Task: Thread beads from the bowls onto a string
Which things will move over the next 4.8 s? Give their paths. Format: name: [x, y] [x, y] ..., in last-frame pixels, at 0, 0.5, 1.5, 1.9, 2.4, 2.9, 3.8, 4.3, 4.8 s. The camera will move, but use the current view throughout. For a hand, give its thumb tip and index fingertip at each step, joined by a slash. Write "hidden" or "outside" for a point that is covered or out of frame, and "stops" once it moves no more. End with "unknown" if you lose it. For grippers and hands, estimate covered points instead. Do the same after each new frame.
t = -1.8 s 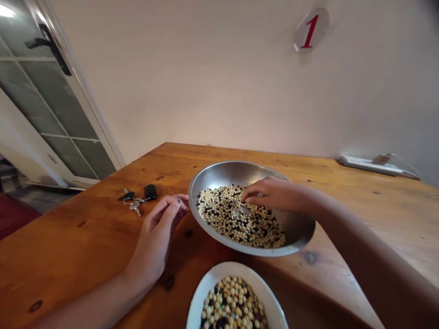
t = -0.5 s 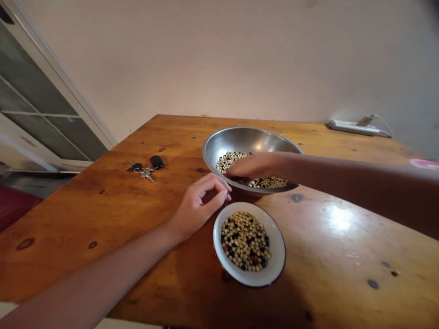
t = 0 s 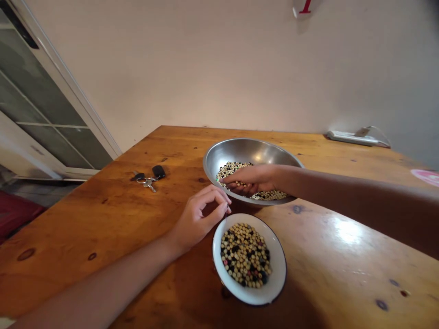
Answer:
left hand: [228, 204]/[227, 218] [230, 206]/[228, 219] [251, 303]/[252, 323] [244, 300]/[236, 322] [245, 264]/[248, 271] [240, 247]/[242, 251] [239, 240]/[237, 247] [236, 244]/[226, 249] [235, 229]/[226, 235]
right hand: [217, 186]/[236, 187] [219, 176]/[237, 175] [282, 201]/[298, 251] [263, 195]/[275, 240] [250, 150]/[263, 168] [234, 189]/[234, 191] [241, 163]/[239, 175] [276, 202]/[269, 206] [265, 220]/[262, 211]

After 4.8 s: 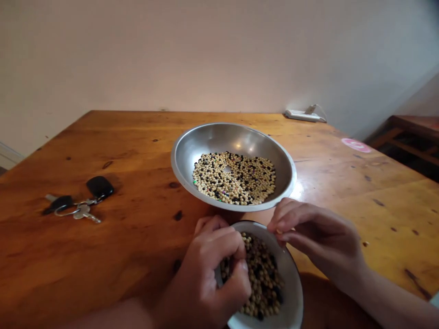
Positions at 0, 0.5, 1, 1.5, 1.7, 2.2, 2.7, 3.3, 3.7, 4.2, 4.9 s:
small yellow bead: [279, 232] [275, 229] [272, 238] [269, 238] [267, 238] [265, 239] [252, 253] [256, 268] hidden hidden hidden
left hand: [243, 259]/[233, 275] [242, 255]/[237, 270] [242, 268]/[242, 286] [239, 265]/[232, 283] [236, 264]/[233, 283] [238, 266]/[231, 284] [238, 264]/[230, 282] [268, 294]/[257, 257] [263, 233]/[272, 227] [223, 174]/[222, 174] [234, 163]/[234, 162]
right hand: [277, 236]/[277, 230] [276, 229]/[267, 226] [271, 236]/[261, 243] [267, 234]/[260, 243] [263, 236]/[258, 240] [261, 236]/[256, 242] [252, 253]/[247, 257] [261, 272]/[259, 271] [278, 280]/[277, 279] [291, 283]/[293, 286] [283, 207]/[284, 209]

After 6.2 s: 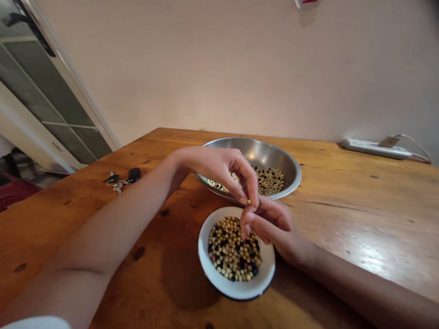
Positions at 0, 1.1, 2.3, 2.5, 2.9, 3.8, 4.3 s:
small yellow bead: [249, 202] [250, 202] [248, 210] [245, 216] hidden hidden hidden
left hand: [246, 205]/[256, 212] [247, 204]/[258, 212] [250, 207]/[249, 210] [248, 205]/[248, 209] [252, 197]/[254, 199] [243, 189]/[245, 191] [244, 206]/[249, 208]

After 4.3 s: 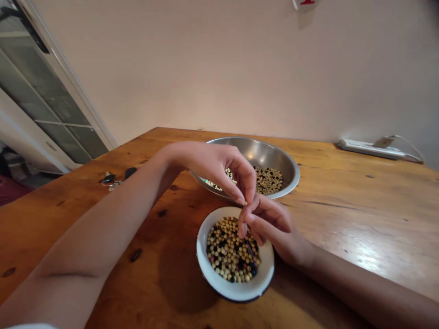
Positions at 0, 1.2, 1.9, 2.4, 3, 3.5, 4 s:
left hand: [243, 205]/[248, 208] [242, 210]/[249, 214] [248, 201]/[251, 208] [246, 203]/[251, 209] [242, 206]/[243, 211] [234, 175]/[232, 178] [230, 183]/[236, 186]
right hand: [245, 217]/[246, 223] [242, 213]/[245, 222] [241, 215]/[245, 222] [241, 213]/[245, 221] [244, 213]/[238, 213] [239, 215]/[240, 221] [239, 215]/[240, 221]

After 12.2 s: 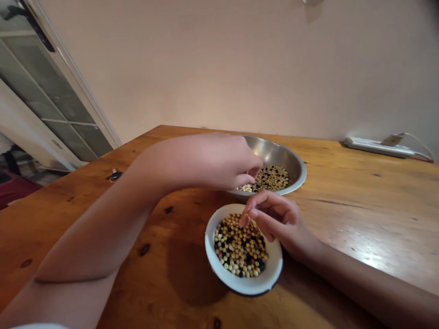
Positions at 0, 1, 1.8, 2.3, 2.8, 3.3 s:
left hand: [239, 179]/[234, 188] [227, 190]/[224, 193] [252, 205]/[261, 208] [250, 207]/[264, 209] [250, 215]/[263, 216] [252, 212]/[259, 215]
right hand: [247, 212]/[247, 214] [247, 216]/[244, 217] [249, 209]/[248, 215] [251, 210]/[251, 217] [251, 215]/[254, 223] [249, 214]/[252, 220]

